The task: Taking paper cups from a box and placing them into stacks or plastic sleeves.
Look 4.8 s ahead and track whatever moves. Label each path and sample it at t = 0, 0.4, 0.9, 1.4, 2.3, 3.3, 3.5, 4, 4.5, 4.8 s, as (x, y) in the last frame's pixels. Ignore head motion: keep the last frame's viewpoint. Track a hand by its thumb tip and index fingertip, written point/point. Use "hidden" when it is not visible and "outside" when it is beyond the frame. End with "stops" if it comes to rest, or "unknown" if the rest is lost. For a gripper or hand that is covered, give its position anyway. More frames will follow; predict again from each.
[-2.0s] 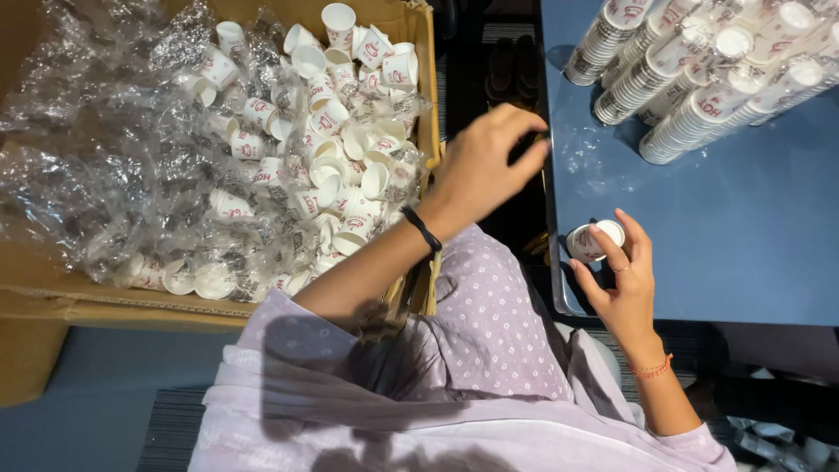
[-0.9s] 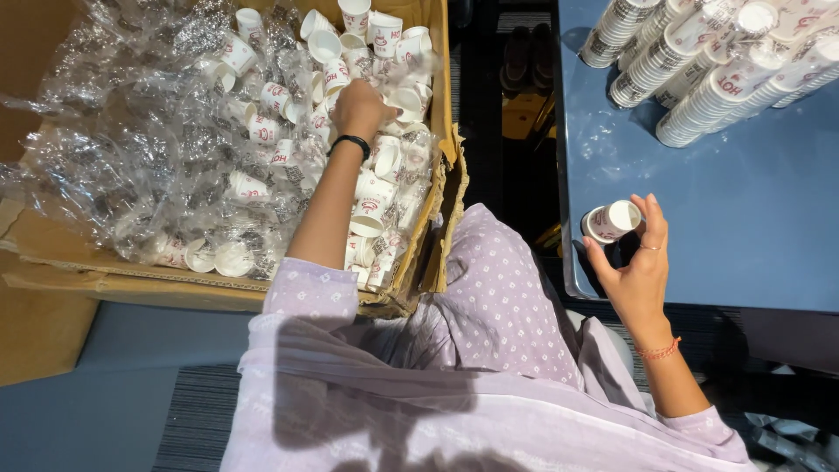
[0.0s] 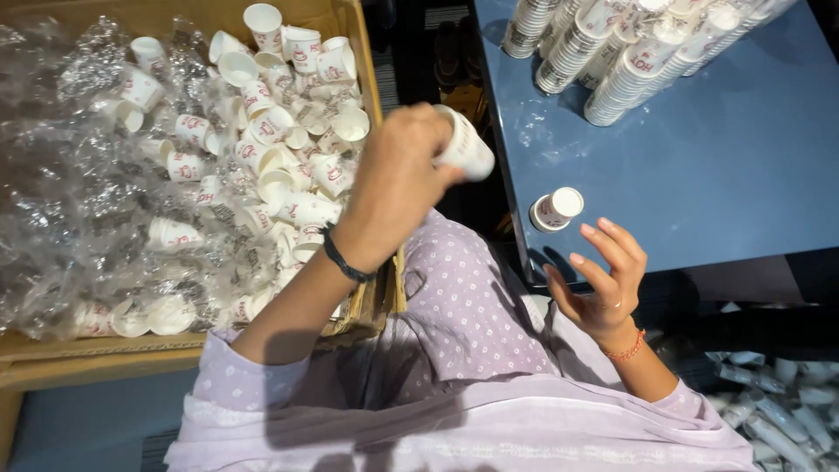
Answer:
bunch of nested paper cups: (461, 144) (524, 207) (501, 204) (508, 215) (521, 226) hidden hidden hidden hidden hidden
white paper cup: hidden (578, 226) (579, 204) (572, 204) hidden hidden hidden hidden hidden hidden
white paper cup: hidden hidden hidden (536, 232) (574, 205) hidden hidden hidden hidden hidden
white paper cup: hidden hidden hidden hidden hidden (600, 201) (601, 199) (582, 208) (581, 202) (581, 202)
left hand: (470, 171)/(455, 150) (520, 225)/(514, 217) (501, 210)/(487, 210) (517, 224)/(513, 221) (524, 233)/(531, 231) (521, 206)/(537, 190) (522, 200)/(538, 188) (432, 119)/(426, 123) (318, 208)/(307, 185) (296, 179)/(281, 159)
right hand: (548, 260)/(576, 253) (561, 250)/(605, 230) (575, 221)/(586, 209) (523, 266)/(553, 232) (532, 268)/(572, 237) (587, 218)/(612, 210) (590, 216)/(607, 207) (560, 232)/(597, 193) (596, 223)/(664, 185) (596, 220)/(662, 184)

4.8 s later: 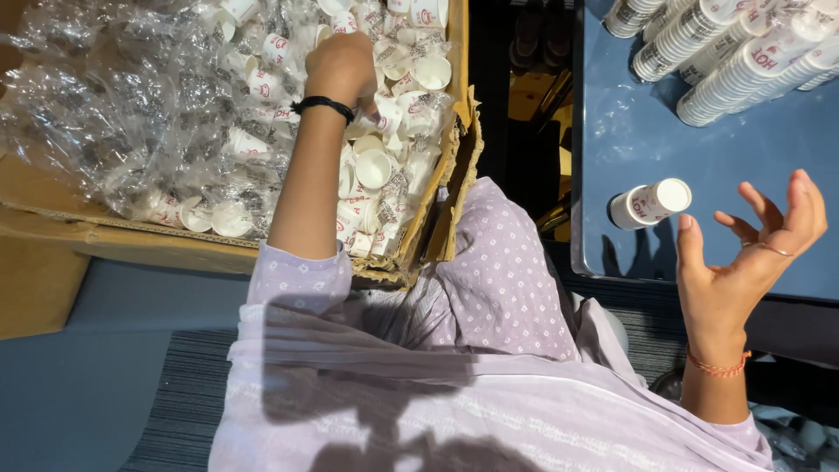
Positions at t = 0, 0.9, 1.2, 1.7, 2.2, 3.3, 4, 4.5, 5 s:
bunch of nested paper cups: hidden (608, 217) (598, 185) (595, 203) (604, 191) (596, 211) hidden hidden hidden
white paper cup: hidden (636, 238) (711, 213) (683, 199) (667, 205) hidden hidden hidden hidden
white paper cup: hidden hidden hidden hidden hidden (707, 203) (668, 200) hidden hidden
white paper cup: hidden hidden hidden hidden hidden hidden (721, 209) (686, 200) (686, 200)
left hand: (366, 118)/(356, 94) (608, 233)/(640, 198) (591, 192)/(615, 159) (588, 206)/(609, 178) (589, 197)/(617, 162) (591, 196)/(623, 177) (595, 137)/(614, 129) (363, 68)/(358, 44) (362, 113)/(365, 95)
right hand: (684, 222)/(785, 194) (617, 249)/(657, 219) (684, 230)/(756, 211) (641, 237)/(692, 206) (712, 231)/(740, 226) (698, 227)/(723, 202) (710, 224)/(736, 208) (698, 221)/(728, 198) (732, 232)/(779, 202)

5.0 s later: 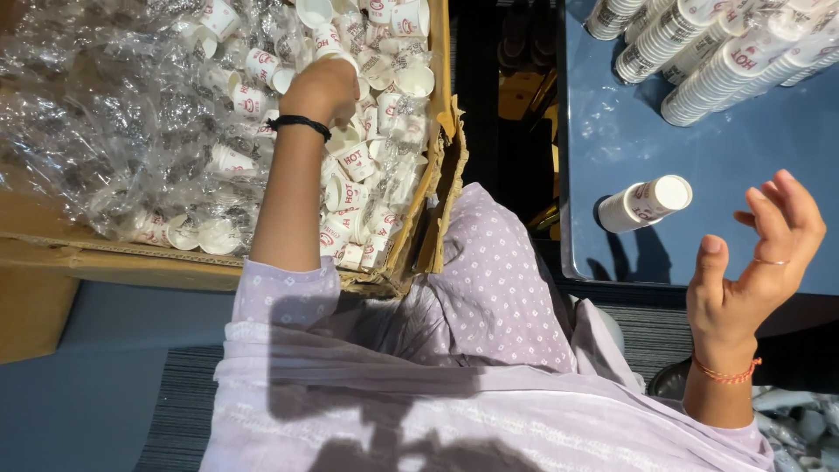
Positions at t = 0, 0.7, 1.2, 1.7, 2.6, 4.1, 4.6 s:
bunch of nested paper cups: (333, 55) (340, 109) (340, 20) (523, 79) (550, 175) (579, 218) (579, 217)
left hand: (343, 121)/(346, 103) (328, 85)/(329, 82) (304, 18)/(310, 9) (512, 78)/(531, 54) (534, 167)/(544, 159) (571, 203)/(582, 196) (577, 211)/(604, 185)
right hand: (707, 227)/(751, 196) (721, 233)/(780, 202) outside (790, 245)/outside (709, 221)/(736, 208) (678, 210)/(698, 193) (645, 261)/(721, 239)

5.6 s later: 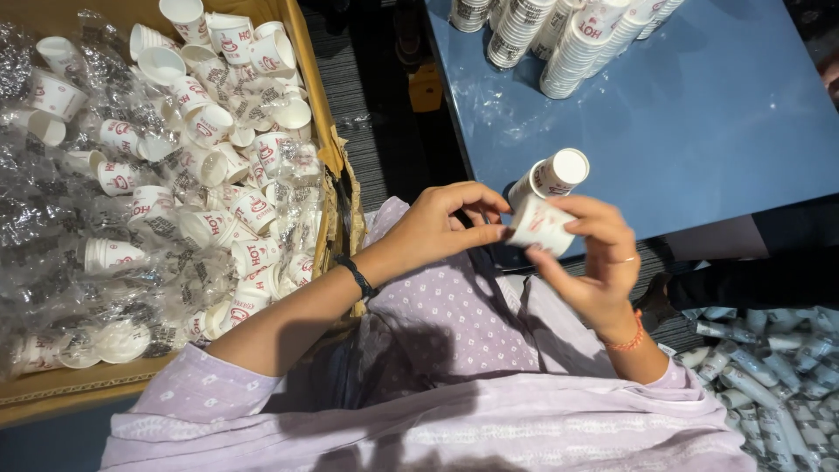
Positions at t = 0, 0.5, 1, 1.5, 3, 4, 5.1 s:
white paper cup: (541, 226) (595, 172) (561, 167) stops
left hand: (502, 231)/(507, 214) (498, 237)/(502, 227) (493, 238)/(497, 233) (403, 123)/(408, 117) (228, 136)/(200, 151) (260, 207)/(224, 192) (307, 195)/(345, 151)
right hand: (529, 256)/(573, 224) (585, 192)/(602, 174) (588, 190)/(588, 171) (606, 207)/(608, 194) (598, 210)/(603, 193) (607, 206)/(612, 187) (568, 227)/(581, 215)

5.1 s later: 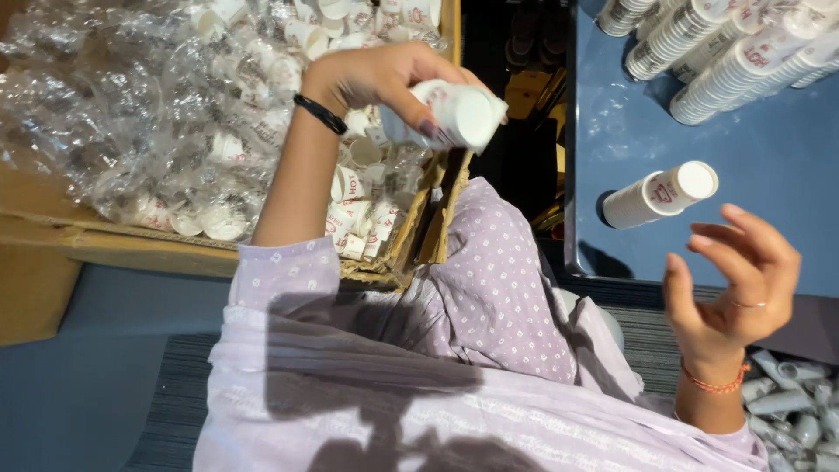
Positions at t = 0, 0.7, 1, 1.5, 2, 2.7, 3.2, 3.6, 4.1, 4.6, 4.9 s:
bunch of nested paper cups: (446, 115) (566, 254) (578, 247) (564, 282) (571, 270) (576, 270) (575, 276) (557, 258) (561, 247) stops
white paper cup: hidden (632, 261) (695, 244) (734, 184) (704, 187) (704, 187) hidden hidden hidden hidden hidden
white paper cup: hidden hidden hidden hidden (632, 281) (768, 205) (725, 186) (725, 186) (725, 186) hidden hidden
white paper cup: hidden hidden hidden hidden hidden hidden hidden (612, 280) (778, 185) (741, 180) (741, 180)
left hand: (430, 140)/(478, 106) (591, 265)/(596, 268) (588, 253)/(594, 255) (571, 297)/(573, 295) (584, 281)/(586, 283) (579, 286)/(584, 282) (580, 298)/(590, 292) (593, 268)/(596, 272) (594, 235)/(603, 241) (594, 243)/(629, 227) (596, 242)/(616, 231)
right hand: (687, 246)/(711, 238) (610, 291)/(657, 260) (666, 268)/(726, 244) (710, 200)/(752, 180) (599, 314)/(641, 251) (717, 225)/(788, 208) (696, 231)/(755, 196) (580, 319)/(625, 266) (754, 210)/(796, 158) (609, 280)/(644, 234) (608, 283)/(631, 236)

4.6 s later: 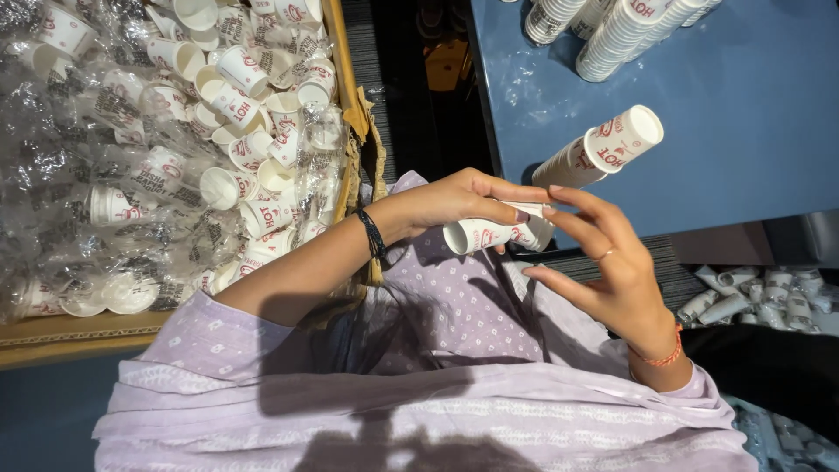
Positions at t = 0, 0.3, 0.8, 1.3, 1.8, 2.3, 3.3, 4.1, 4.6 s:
bunch of nested paper cups: (496, 229) (495, 229) (497, 207) (502, 208) (501, 213) (498, 198) hidden hidden hidden
white paper cup: hidden hidden (668, 165) (615, 143) (615, 143) hidden hidden hidden hidden
white paper cup: hidden hidden hidden hidden (551, 219) (638, 128) hidden hidden hidden
left hand: (518, 220)/(547, 198) (519, 219)/(537, 203) (515, 196)/(536, 177) (516, 199)/(534, 183) (519, 205)/(538, 191) (518, 185)/(537, 169) (288, 66)/(260, 58) unknown
right hand: (535, 254)/(554, 205) (536, 256)/(544, 208) (614, 191)/(675, 154) (585, 194)/(680, 146) (551, 242)/(563, 195) (613, 165)/(688, 132) (731, 199)/(730, 238) (547, 230)/(555, 215) (573, 150)/(569, 144)

